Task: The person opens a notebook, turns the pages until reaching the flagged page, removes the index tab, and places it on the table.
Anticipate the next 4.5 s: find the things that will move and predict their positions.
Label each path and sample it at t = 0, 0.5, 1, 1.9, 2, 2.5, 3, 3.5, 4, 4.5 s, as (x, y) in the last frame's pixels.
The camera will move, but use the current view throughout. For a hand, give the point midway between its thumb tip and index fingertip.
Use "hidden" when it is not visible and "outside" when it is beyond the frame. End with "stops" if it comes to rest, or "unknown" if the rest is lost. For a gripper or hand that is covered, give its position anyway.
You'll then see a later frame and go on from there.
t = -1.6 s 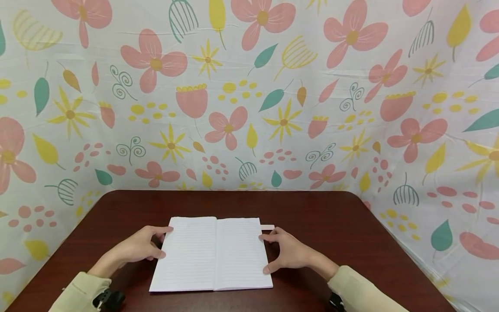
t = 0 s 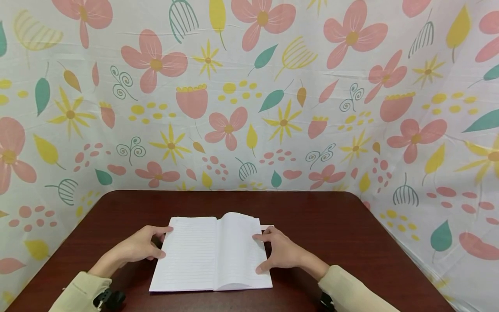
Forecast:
right hand: (262, 253) (255, 252) (244, 252) (226, 243) (225, 242) (227, 237) (223, 233) (220, 230) (218, 229) (211, 235)

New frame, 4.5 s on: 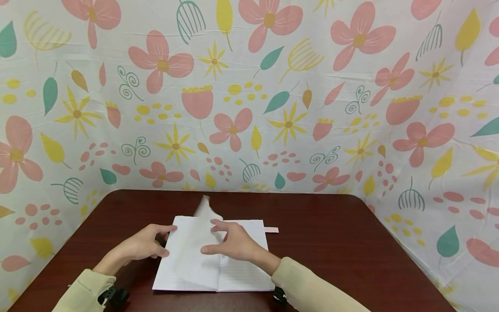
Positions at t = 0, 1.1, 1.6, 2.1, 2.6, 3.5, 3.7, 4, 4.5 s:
right hand: (214, 236) (214, 251) (218, 251) (249, 249) (271, 251) stops

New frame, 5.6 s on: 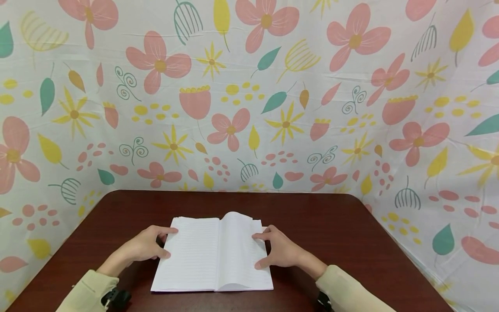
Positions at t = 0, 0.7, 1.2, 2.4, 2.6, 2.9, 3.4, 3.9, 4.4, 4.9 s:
right hand: (262, 251) (252, 249) (245, 247) (240, 242) (239, 240) (235, 237) (230, 236) (229, 235) (227, 235) (223, 236)

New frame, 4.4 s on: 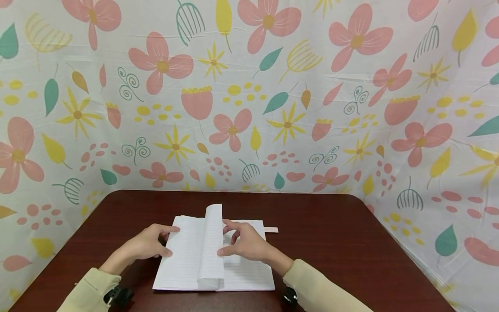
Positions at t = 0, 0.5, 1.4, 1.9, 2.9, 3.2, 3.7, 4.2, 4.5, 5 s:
right hand: (228, 235) (225, 236) (219, 249) (218, 251) (226, 251) (244, 250) (266, 249) (272, 256) stops

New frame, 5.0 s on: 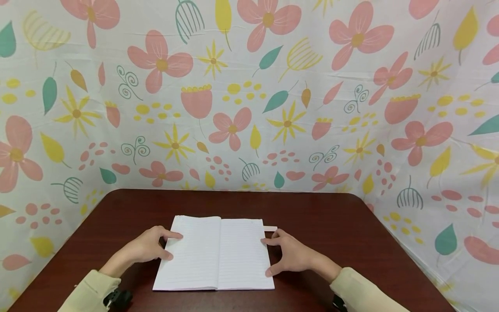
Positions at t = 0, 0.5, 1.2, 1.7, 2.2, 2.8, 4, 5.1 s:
right hand: (271, 256) (268, 254) (259, 249) (268, 252) (254, 250) (242, 242) (232, 235) (225, 237)

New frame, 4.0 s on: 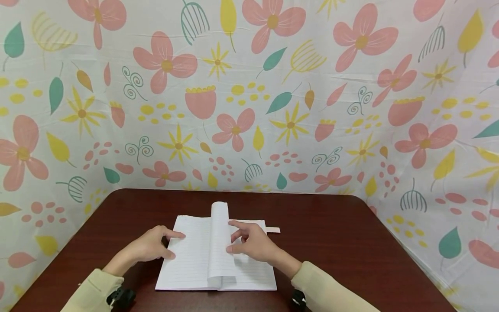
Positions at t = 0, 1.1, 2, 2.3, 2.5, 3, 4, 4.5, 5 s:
left hand: (187, 248) (187, 248) (185, 246) (185, 240) (186, 236) (188, 240) stops
right hand: (235, 236) (227, 238) (219, 249) (219, 250) (220, 250) (219, 251) (267, 247) (275, 254) (274, 254)

